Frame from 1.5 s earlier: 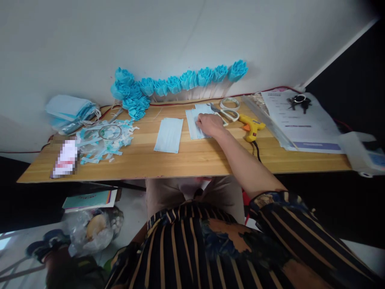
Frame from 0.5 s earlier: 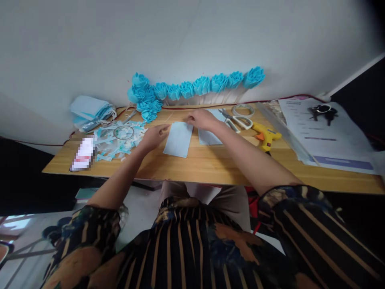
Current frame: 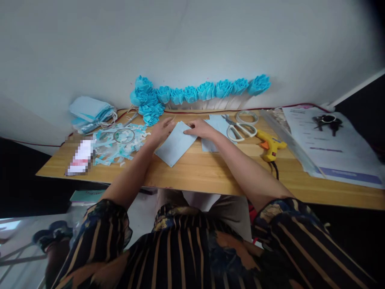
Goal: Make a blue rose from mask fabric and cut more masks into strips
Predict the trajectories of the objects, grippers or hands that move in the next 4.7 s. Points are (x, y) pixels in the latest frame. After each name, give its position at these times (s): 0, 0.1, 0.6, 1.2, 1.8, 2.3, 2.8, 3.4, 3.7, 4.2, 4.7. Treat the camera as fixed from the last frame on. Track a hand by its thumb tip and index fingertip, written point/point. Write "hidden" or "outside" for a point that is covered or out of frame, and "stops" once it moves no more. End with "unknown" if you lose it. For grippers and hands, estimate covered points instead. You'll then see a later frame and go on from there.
right hand: (184, 132)/(190, 132) (185, 132)/(193, 131) (187, 125)/(190, 130) (191, 128)/(187, 120) (191, 127)/(186, 118) (192, 135)/(184, 137) (191, 134)/(184, 137) (192, 114)/(188, 112) (194, 112)/(192, 115) stops

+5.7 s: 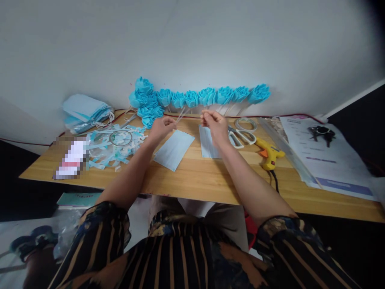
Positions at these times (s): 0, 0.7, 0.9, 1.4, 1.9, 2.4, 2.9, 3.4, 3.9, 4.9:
light blue trimmed mask sheet: (210, 143) (210, 143) (210, 143) (218, 137) (200, 121) (197, 123) (191, 136) (202, 122) (193, 133) (201, 136)
thin white nose wire strips: (180, 116) (166, 123) hidden hidden hidden hidden hidden hidden hidden hidden
left hand: (176, 126)/(176, 127) (164, 126)/(162, 129) (170, 125)/(172, 127) (204, 156)/(205, 156) (200, 132)/(204, 129) (197, 133)/(198, 131) (194, 136)/(192, 137) (180, 120)/(194, 126) (196, 135)/(192, 135) (202, 142)/(196, 141)
right hand: (204, 113)/(202, 113) (224, 123)/(220, 123) (214, 144)/(212, 141) (216, 146)/(215, 149) (199, 144)/(197, 147) (204, 126)/(208, 132) (209, 128)/(207, 115) (216, 122)/(216, 125) (205, 128)/(204, 128) (207, 124)/(210, 134)

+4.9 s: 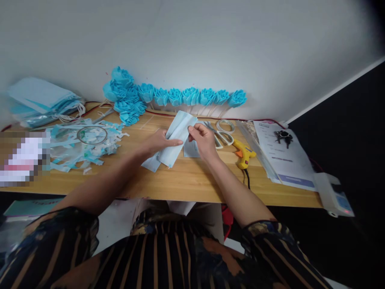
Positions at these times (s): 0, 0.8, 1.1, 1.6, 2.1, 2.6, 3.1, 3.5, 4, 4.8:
light blue trimmed mask sheet: (177, 138) (171, 127) (164, 123) (167, 123) (168, 124) (172, 127) stops
light blue trimmed mask sheet: (203, 132) (203, 132) (203, 132) (201, 123) (187, 135) stops
white-handled scissors: (218, 136) (218, 136) (217, 137) (217, 123) (204, 126) (194, 133) (194, 134) (195, 134) (194, 134) (198, 139)
left hand: (184, 142)/(178, 141) (177, 133)/(172, 133) (173, 126)/(168, 126) (174, 127)/(168, 128) (173, 128)/(169, 129) (176, 134)/(172, 134) (175, 135)/(171, 135) (175, 135)/(171, 135) (175, 136)/(171, 135) (176, 130)/(171, 132)
right hand: (188, 124)/(191, 134) (198, 127)/(196, 131) (215, 132)/(217, 128) (208, 128)/(213, 116) (200, 128)/(195, 123) (190, 140)/(184, 133) (191, 142)/(184, 134) (191, 142)/(184, 134) (190, 142)/(184, 133) (194, 125)/(194, 122)

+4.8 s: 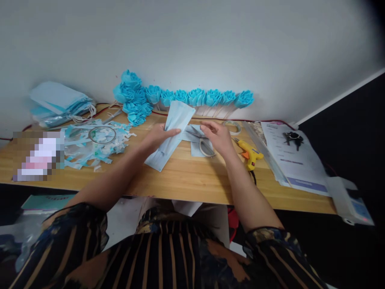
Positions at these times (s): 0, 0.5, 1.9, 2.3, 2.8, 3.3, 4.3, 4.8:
light blue trimmed mask sheet: (177, 127) (182, 136) (177, 137) (183, 142) (184, 150) (185, 152) (186, 154) (187, 155)
white-handled scissors: (203, 140) (212, 138) stops
left hand: (182, 131)/(177, 132) (188, 141)/(181, 142) (182, 126)/(179, 126) (176, 120)/(176, 114) (184, 131)/(181, 133) (186, 133)/(181, 135) (187, 134)/(180, 136) (188, 136)/(182, 137)
right hand: (200, 126)/(199, 123) (196, 127)/(201, 128) (183, 137)/(182, 131) (185, 136)/(186, 140) stops

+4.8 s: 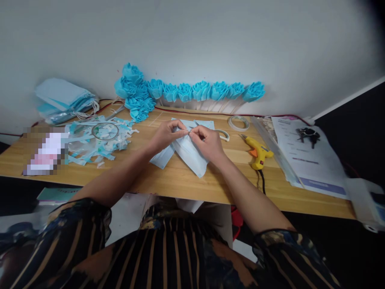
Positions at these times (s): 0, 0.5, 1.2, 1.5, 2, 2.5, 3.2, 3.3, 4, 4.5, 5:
light blue trimmed mask sheet: (190, 153) (188, 147) (187, 148) (186, 146) (189, 150) (190, 156) (190, 156) (190, 156) (190, 156) (188, 155) (188, 128)
thin white nose wire: hidden hidden (176, 118) (172, 114) (156, 105) (195, 127) (185, 126) (168, 109) (156, 117) hidden hidden
left hand: (191, 133)/(185, 134) (182, 123)/(178, 126) (183, 124)/(178, 127) (180, 120)/(176, 124) (167, 105)/(162, 114) (194, 137)/(189, 140) (178, 125)/(175, 127) (163, 115)/(164, 117) (151, 120)/(151, 122) (150, 120)/(151, 121) unknown
right hand: (190, 134)/(191, 138) (190, 133)/(191, 138) (190, 133)/(192, 138) (190, 134)/(191, 138) (190, 136)/(191, 142) (193, 128)/(193, 132) (199, 122)/(196, 127) (199, 122)/(195, 123) (198, 124)/(194, 128) (188, 142)/(188, 143) (198, 125)/(199, 125)

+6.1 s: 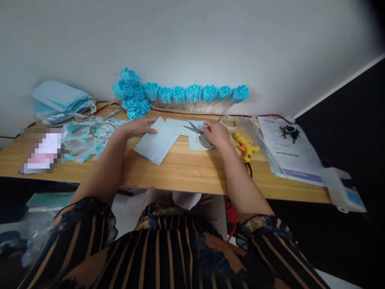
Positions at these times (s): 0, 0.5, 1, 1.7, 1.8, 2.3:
light blue trimmed mask sheet: (185, 128) (185, 128) (185, 128) (187, 121) (189, 117) (177, 112)
white-handled scissors: (202, 135) (201, 134) (223, 130) (220, 130) stops
left hand: (158, 132)/(162, 122) (161, 133)/(164, 119) (160, 133)/(165, 121) (163, 135)/(167, 119) (164, 133)/(166, 118) (178, 120)/(177, 108)
right hand: (205, 128)/(204, 124) (202, 136)/(204, 127) (203, 130)/(202, 125) (201, 127)/(199, 130) (202, 125)/(199, 128) (184, 129)/(182, 133)

